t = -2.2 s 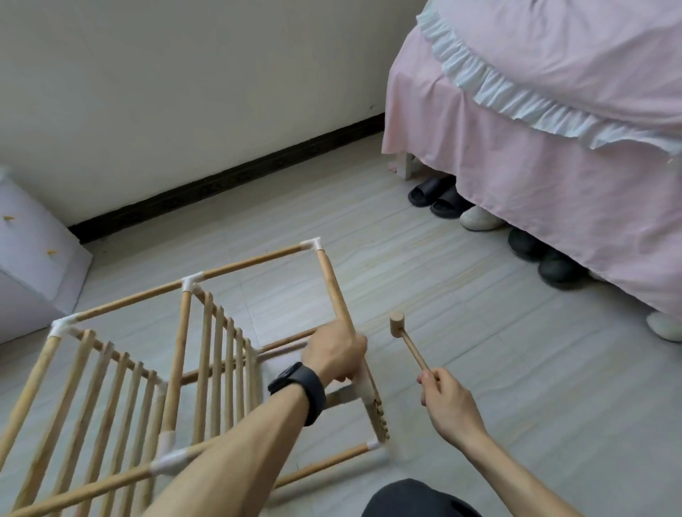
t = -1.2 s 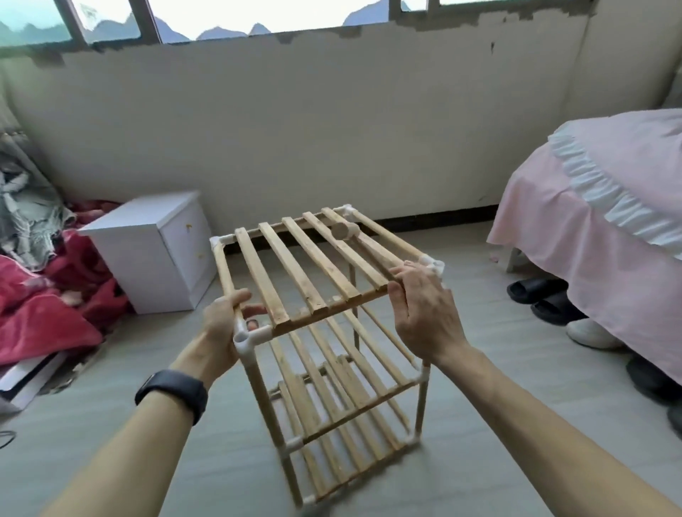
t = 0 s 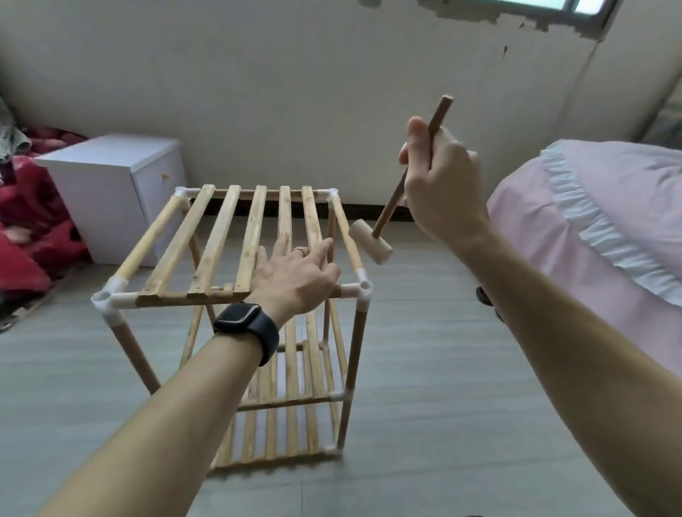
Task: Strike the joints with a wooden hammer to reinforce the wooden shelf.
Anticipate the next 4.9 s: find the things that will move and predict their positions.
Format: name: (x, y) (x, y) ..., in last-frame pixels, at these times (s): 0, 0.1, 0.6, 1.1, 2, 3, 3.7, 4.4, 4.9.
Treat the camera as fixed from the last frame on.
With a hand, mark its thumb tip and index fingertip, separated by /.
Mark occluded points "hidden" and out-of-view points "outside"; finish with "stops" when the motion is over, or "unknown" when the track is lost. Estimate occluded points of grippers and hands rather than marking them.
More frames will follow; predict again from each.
three-tier slatted wooden shelf: (261, 314) (260, 314) (263, 317) (264, 315) (262, 320) (203, 334) (200, 339) (211, 340) (205, 339)
small wooden mallet: (396, 197) (399, 181) (401, 187) (417, 246) (424, 232) (364, 218) (357, 184) (365, 236) (340, 271)
left hand: (331, 265)/(327, 233) (328, 258)/(326, 232) (326, 257)/(326, 232) (327, 257)/(327, 233) (330, 266)/(309, 235) (307, 247)/(260, 225) (309, 245)/(262, 225) (231, 290)/(255, 236) (282, 233)/(246, 220)
right hand: (422, 108)/(406, 150) (435, 111)/(407, 148) (428, 134)/(410, 161) (431, 279)/(402, 245) (451, 278)/(437, 286) (383, 232)/(378, 247) (371, 208)/(372, 219) (381, 254)/(365, 268) (362, 293)/(346, 305)

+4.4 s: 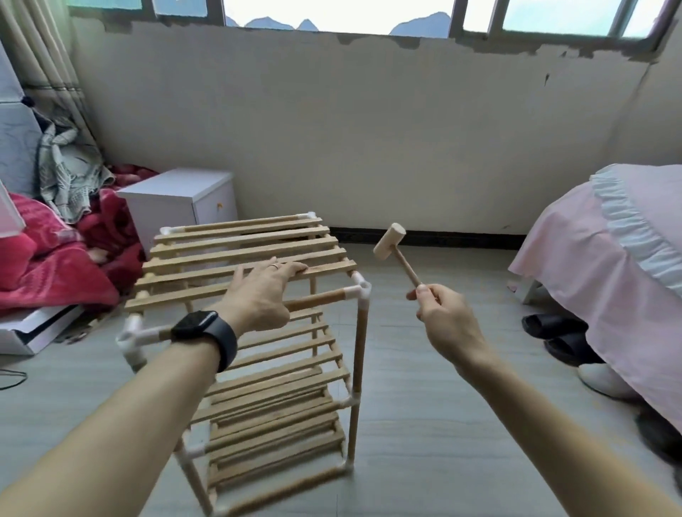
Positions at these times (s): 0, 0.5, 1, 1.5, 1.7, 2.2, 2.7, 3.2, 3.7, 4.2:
three-tier slatted wooden shelf: (261, 357) (255, 356) (261, 352) (260, 356) (261, 353) (261, 355) (244, 376) (241, 382) (245, 376) (244, 375)
small wooden mallet: (406, 264) (382, 296) (405, 272) (401, 273) (418, 222) (403, 252) (390, 261) (381, 245) (371, 222) (385, 192)
left hand: (280, 311)/(303, 262) (328, 260)/(294, 247) (280, 303)/(291, 275) (356, 281)/(337, 254) (343, 301)/(335, 255) (322, 299)/(324, 253) (274, 348)/(315, 291) (329, 283)/(312, 266) (322, 285)/(313, 258) (324, 284)/(315, 258)
right hand: (422, 282)/(407, 294) (404, 319)/(388, 330) (422, 291)/(408, 302) (420, 282)/(416, 297) (442, 239)/(433, 251) (426, 265)/(421, 276) (408, 275)/(400, 294) (405, 259)/(396, 275) (394, 232)/(387, 249) (398, 225)/(397, 237)

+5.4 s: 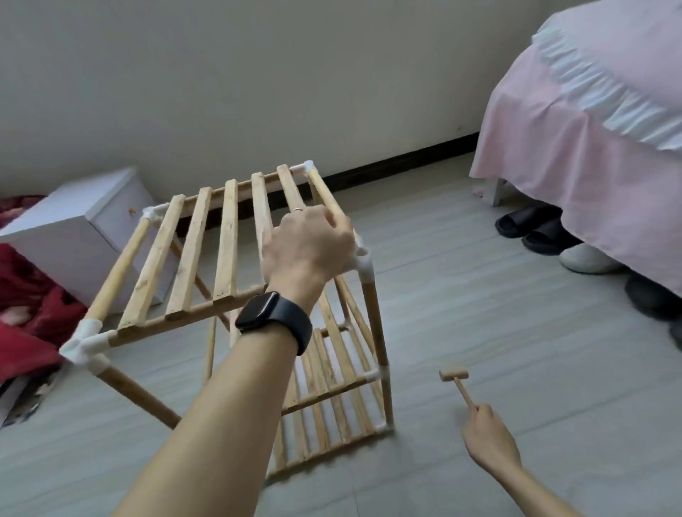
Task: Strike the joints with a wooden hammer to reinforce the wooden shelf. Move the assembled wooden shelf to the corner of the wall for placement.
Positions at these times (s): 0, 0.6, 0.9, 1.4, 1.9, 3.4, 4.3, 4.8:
three-tier slatted wooden shelf: (266, 314) (269, 301) (271, 319) (264, 339) (249, 313) (284, 335) (258, 308) (277, 293)
small wooden mallet: (464, 392) (476, 401) (462, 425) stops
left hand: (336, 210)/(339, 232) (339, 201)/(341, 224) (343, 204)/(344, 223) (118, 283)/(127, 312) (110, 292)/(143, 323) (175, 409)/(193, 417) (182, 428)/(200, 447) (228, 428)/(223, 420)
right hand: (476, 416)/(474, 416) (471, 447)/(485, 408) (403, 353)/(413, 346) (318, 208)/(340, 227) (350, 214)/(355, 252) (401, 339)/(398, 350) (374, 350)/(380, 373) (387, 370)/(396, 363)

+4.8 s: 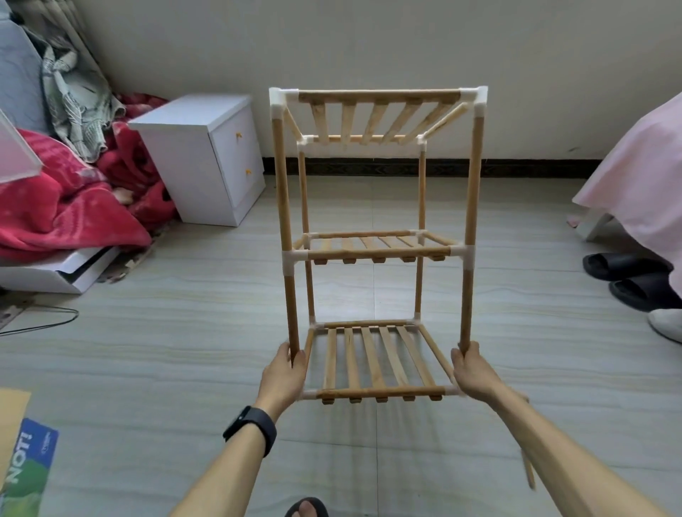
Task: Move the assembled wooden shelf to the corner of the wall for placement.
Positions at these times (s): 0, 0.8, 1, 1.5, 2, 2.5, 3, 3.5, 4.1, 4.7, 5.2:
three-tier slatted wooden shelf: (375, 247) (394, 286) (399, 293) (371, 242) (380, 118) outside hidden hidden hidden hidden hidden
left hand: (303, 346)/(296, 339) (252, 147)/(289, 168) (275, 137)/(296, 165) (282, 144)/(285, 165) (286, 59)/(284, 95) outside unknown
right hand: (454, 352)/(462, 350) (524, 173)/(489, 204) (556, 137)/(507, 166) (463, 154)/(460, 172) (484, 72)/(480, 94) unknown

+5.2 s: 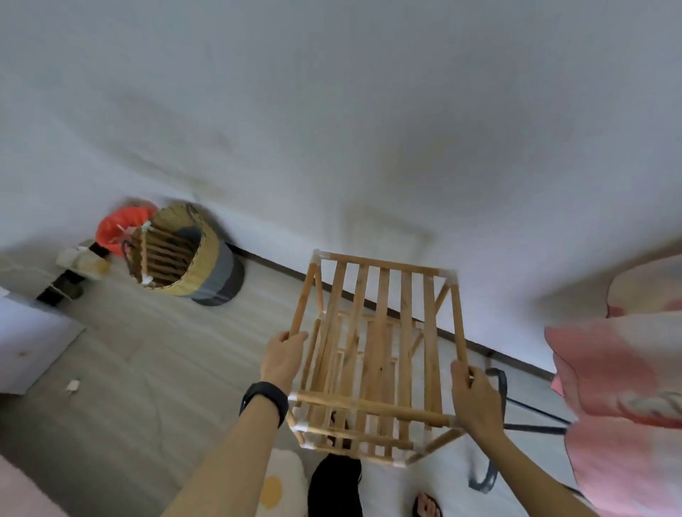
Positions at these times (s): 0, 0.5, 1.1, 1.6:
three-tier slatted wooden shelf: (373, 357) (374, 316) (378, 304) (375, 306)
left hand: (305, 332)/(303, 336) (320, 299)/(316, 312) (327, 289)/(328, 300) (323, 292)/(326, 298)
right hand: (456, 364)/(452, 384) (434, 338)/(420, 362) (426, 323)/(412, 353) (421, 333)/(419, 344)

